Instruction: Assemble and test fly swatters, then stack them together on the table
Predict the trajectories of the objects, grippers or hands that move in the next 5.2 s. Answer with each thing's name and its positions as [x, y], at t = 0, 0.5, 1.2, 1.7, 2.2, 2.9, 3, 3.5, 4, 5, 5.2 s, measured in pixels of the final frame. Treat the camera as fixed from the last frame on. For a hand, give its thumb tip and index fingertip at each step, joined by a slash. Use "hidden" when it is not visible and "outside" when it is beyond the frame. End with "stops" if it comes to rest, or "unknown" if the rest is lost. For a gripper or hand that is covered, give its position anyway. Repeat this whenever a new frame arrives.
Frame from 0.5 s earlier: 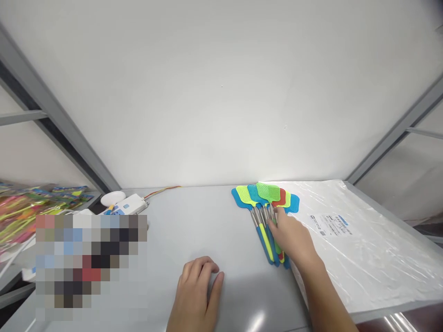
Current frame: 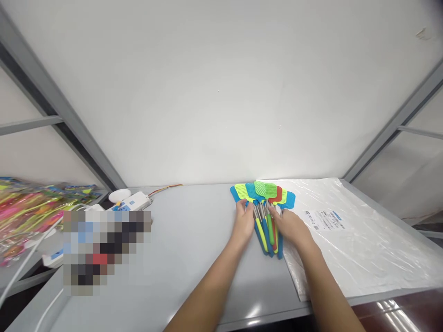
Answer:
green fly swatter: [267, 206] [232, 211] [174, 237] [190, 209] [190, 202] [195, 217] [195, 217] [195, 215] [190, 209] [193, 198] [192, 198]
bunch of colorful fly swatters: [263, 212] [238, 221] [194, 238] [204, 214] [201, 202] [201, 206] [201, 206] [202, 204] stops
right hand: [271, 205]/[278, 217] [236, 215]/[244, 216] [193, 249]/[198, 222] [213, 216]/[207, 212] [222, 225]/[216, 206] [222, 244]/[222, 219] stops

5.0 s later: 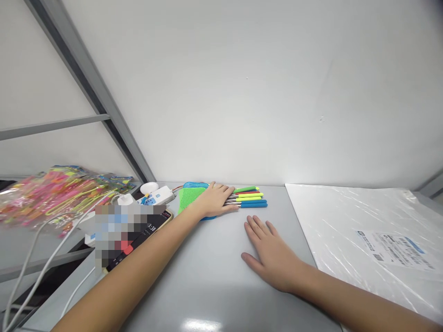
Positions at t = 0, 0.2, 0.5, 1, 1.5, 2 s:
left hand: [239, 209]/[236, 191] [241, 205]/[238, 188] [249, 245]/[255, 223] [250, 251]/[247, 223] [250, 257]/[246, 235] [238, 247]/[248, 236]

